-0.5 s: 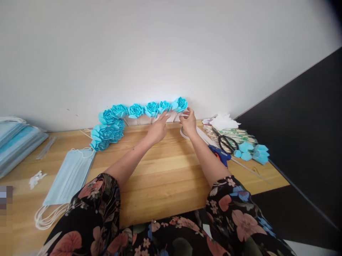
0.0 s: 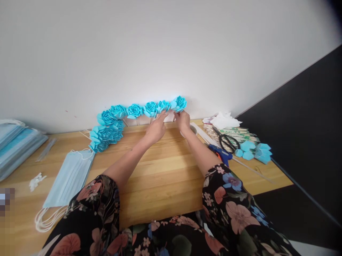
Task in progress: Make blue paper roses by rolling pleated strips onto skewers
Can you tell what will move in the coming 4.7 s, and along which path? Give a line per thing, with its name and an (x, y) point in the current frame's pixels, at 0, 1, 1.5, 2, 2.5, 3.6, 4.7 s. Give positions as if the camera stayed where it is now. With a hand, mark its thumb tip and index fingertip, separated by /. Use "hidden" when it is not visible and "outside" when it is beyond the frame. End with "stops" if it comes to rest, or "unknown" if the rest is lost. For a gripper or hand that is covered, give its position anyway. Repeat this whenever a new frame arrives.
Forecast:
left hand: (162, 125)/(169, 113) (160, 161)/(167, 163) (160, 159)/(167, 161) (160, 158)/(167, 160) stops
right hand: (175, 112)/(174, 114) (177, 108)/(177, 98) (170, 108)/(171, 104) (182, 92)/(179, 84) (187, 115)/(184, 114) (182, 104)/(181, 105) (182, 104)/(179, 105)

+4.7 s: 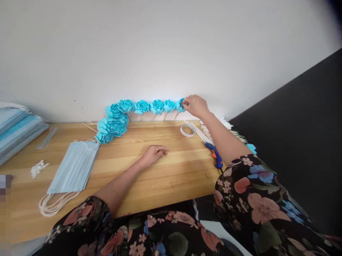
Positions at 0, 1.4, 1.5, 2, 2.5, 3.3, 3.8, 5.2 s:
left hand: (162, 151)/(169, 152) (159, 144)/(163, 143) (161, 144)/(163, 142) (166, 153)/(159, 151) (162, 152)/(157, 154) (127, 151)/(123, 155) (101, 138)/(96, 130) (112, 141)/(109, 133)
right hand: (185, 105)/(182, 106) (164, 147)/(165, 152) (164, 147)/(164, 152) (162, 152)/(165, 157) (160, 152)/(165, 160) (148, 143)/(150, 150) (129, 135)/(126, 131) (119, 131)/(117, 134)

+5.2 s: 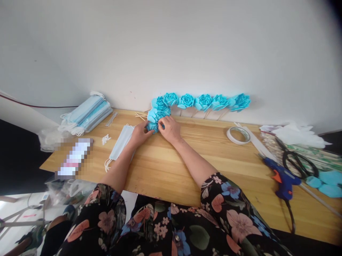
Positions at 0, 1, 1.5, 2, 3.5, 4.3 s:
left hand: (153, 131)/(152, 123) (134, 122)/(135, 116) (132, 139)/(134, 140) (141, 117)/(142, 112) (158, 103)/(157, 97) (153, 100)/(152, 97)
right hand: (160, 123)/(158, 125) (178, 113)/(172, 117) (177, 112)/(171, 117) (177, 112)/(171, 117) (169, 118)/(165, 114) (172, 118)/(166, 114)

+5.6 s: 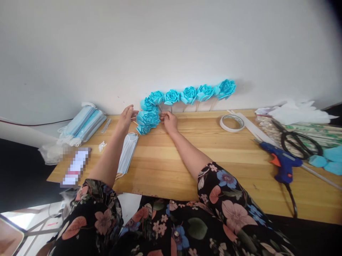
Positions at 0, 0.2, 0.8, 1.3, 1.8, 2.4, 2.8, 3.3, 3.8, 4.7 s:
left hand: (133, 106)/(134, 106) (133, 110)/(134, 109) (134, 115)/(135, 112) (135, 115)/(134, 112) (134, 116)/(133, 112) (148, 119)/(139, 107) (145, 121)/(140, 107) (144, 105)/(138, 97) (150, 104)/(149, 98) (146, 108)/(147, 102)
right hand: (165, 116)/(160, 114) (165, 116)/(160, 113) (163, 115)/(159, 107) (162, 114)/(159, 110) (148, 128)/(152, 135) (162, 109)/(159, 119) (162, 109)/(158, 118) (163, 109)/(159, 117) (160, 111)/(155, 111) (155, 114)/(155, 102)

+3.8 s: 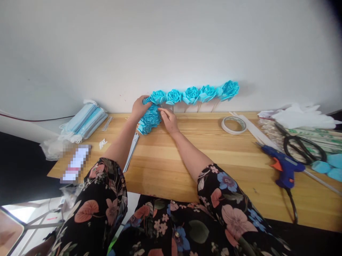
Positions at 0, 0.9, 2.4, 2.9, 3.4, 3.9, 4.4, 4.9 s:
left hand: (151, 103)/(150, 97) (148, 107)/(148, 101) (145, 100)/(142, 94) (148, 127)/(147, 128) (162, 148)/(164, 153) (176, 161)/(168, 157) (178, 166)/(172, 165) (172, 133)/(169, 141)
right hand: (161, 110)/(157, 110) (156, 113)/(156, 101) (160, 112)/(157, 113) (163, 110)/(163, 121) (169, 129)/(169, 132) (171, 159)/(174, 166) (177, 160)/(183, 165) (179, 134)/(180, 142)

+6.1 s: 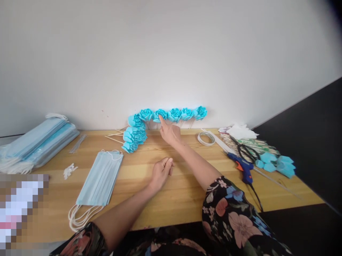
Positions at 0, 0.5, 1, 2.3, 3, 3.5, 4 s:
right hand: (162, 127)/(160, 116) (175, 126)/(176, 115) (188, 123)/(189, 113) (201, 111)/(206, 103) (196, 107)/(195, 109) (208, 98)/(204, 96) (199, 121)/(195, 126)

